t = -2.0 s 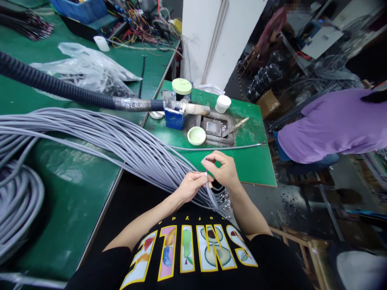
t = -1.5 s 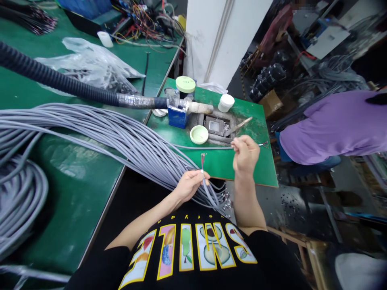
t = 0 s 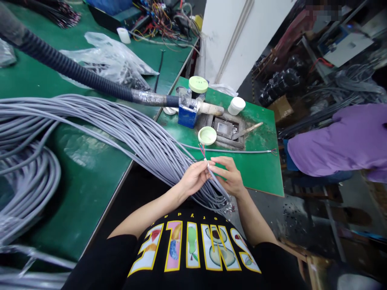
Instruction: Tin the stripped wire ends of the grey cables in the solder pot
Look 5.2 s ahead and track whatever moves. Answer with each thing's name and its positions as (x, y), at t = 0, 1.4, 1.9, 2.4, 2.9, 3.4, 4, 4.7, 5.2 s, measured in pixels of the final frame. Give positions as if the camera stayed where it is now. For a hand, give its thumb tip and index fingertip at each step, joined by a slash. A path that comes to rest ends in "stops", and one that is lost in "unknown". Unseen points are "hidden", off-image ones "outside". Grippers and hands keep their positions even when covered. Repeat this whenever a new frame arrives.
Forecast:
grey cable with stripped wire ends: (213, 178) (236, 181) (230, 175) (226, 157) (225, 156) (234, 146) (232, 140) (239, 175) (221, 191)
left hand: (208, 162)/(213, 164) (204, 152)/(201, 156) (190, 148)/(190, 146) (189, 153)/(190, 152) (189, 153)/(190, 152) (189, 153)/(190, 152) (189, 153)/(190, 153) (189, 152)/(190, 152) (216, 179)/(218, 177)
right hand: (215, 174)/(208, 169) (222, 171)/(218, 165) (224, 136)/(220, 134) (213, 125)/(212, 133) (208, 126)/(210, 133) (231, 114)/(230, 121) (232, 114)/(232, 120) (236, 138)/(230, 134) (221, 193)/(216, 192)

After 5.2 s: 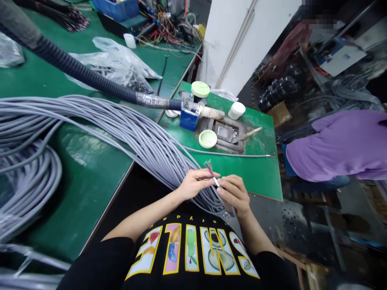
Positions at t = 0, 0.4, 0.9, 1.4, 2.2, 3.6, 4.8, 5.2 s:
grey cable with stripped wire ends: (221, 193) (221, 194) (218, 194) (216, 194) (212, 194) (221, 197) (225, 195) (226, 192)
left hand: (217, 182)/(218, 179) (216, 182)/(217, 179) (212, 182)/(214, 178) (210, 183)/(212, 179) (205, 176)/(204, 182) (222, 180)/(209, 187) (220, 175)/(215, 180) (219, 171)/(217, 181)
right hand: (221, 195)/(216, 195) (219, 197)/(215, 196) (218, 197)/(212, 195) (216, 199)/(210, 195) (210, 200)/(206, 196) (221, 202)/(218, 203) (224, 198)/(220, 200) (226, 197)/(221, 198)

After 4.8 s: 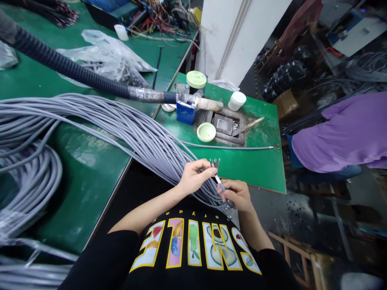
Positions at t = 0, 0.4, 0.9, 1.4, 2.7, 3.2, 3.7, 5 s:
grey cable with stripped wire ends: (223, 188) (223, 186) (224, 185) (222, 186) (222, 185) (224, 186) (225, 186) (249, 202)
left hand: (217, 169)/(212, 174) (215, 164)/(214, 175) (212, 165)/(214, 169) (214, 165)/(208, 171) (217, 160)/(206, 169) (217, 162)/(211, 166) (212, 156)/(211, 168) (222, 164)/(222, 162)
right hand: (222, 192)/(219, 194) (224, 191)/(219, 192) (225, 191)/(219, 192) (224, 192)/(219, 192) (224, 190)/(219, 191) (226, 190)/(221, 192) (227, 190)/(222, 192) (271, 194)/(261, 195)

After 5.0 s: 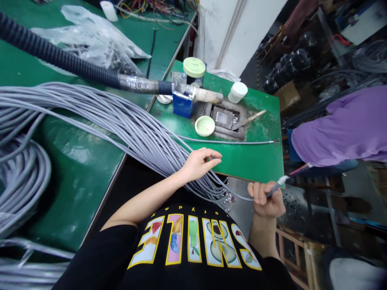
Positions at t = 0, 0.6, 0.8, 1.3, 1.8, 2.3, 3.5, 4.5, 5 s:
grey cable with stripped wire ends: (236, 143) (239, 149) (241, 166) (218, 177) (232, 184) (231, 183) (228, 182) (224, 188) (233, 187)
left hand: (221, 160)/(221, 158) (226, 150)/(224, 148) (221, 169)/(220, 168) (213, 165)/(215, 163) (233, 170)/(226, 168) (227, 160)/(222, 159) (222, 157)/(218, 165) (225, 168)/(221, 169) (230, 168)/(224, 166)
right hand: (271, 191)/(261, 191) (235, 184)/(229, 179) (266, 168)/(258, 159) (219, 185)/(212, 185) (229, 179)/(222, 185) (226, 179)/(219, 181) (225, 178)/(218, 182) (221, 182)/(214, 187) (223, 170)/(223, 159)

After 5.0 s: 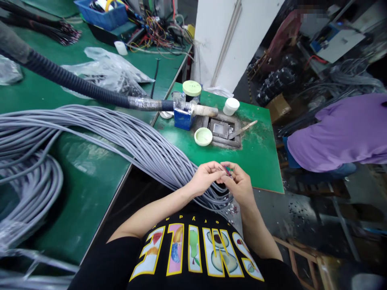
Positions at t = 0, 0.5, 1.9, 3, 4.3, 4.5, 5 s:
grey cable with stripped wire ends: (231, 189) (232, 188) (220, 167) (227, 161) stops
left hand: (227, 172)/(222, 172) (224, 168)/(220, 169) (197, 164)/(200, 162) stops
right hand: (222, 175)/(221, 165) (225, 169)/(220, 168) (204, 134)/(205, 136) (226, 128)/(226, 130) (216, 127)/(219, 130) (224, 127)/(225, 130) (225, 128)/(226, 131)

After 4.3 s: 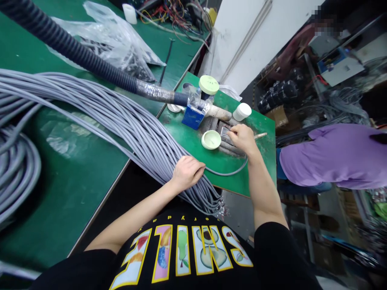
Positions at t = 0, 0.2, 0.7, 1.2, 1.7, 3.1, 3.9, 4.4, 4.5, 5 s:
grey cable with stripped wire ends: (232, 173) (232, 173) (232, 173) (234, 178) (253, 193) (255, 199) (238, 197) (231, 203) (229, 204) (224, 209)
left hand: (204, 167)/(204, 167) (203, 167)/(205, 167) (204, 168)/(205, 167) (203, 167)/(204, 167) (241, 165)/(238, 156) (255, 184)/(253, 184) (239, 183)/(239, 184) (236, 189)/(235, 195) (234, 190)/(232, 197) (228, 187)/(228, 196)
right hand: (227, 132)/(228, 136) (233, 133)/(233, 136) (234, 134)/(233, 136) (236, 135)/(241, 142) (244, 157)/(246, 168) (265, 182)/(263, 180) (264, 164)/(261, 168) (235, 170)/(236, 174) (244, 165)/(245, 171) (227, 173)/(225, 175)

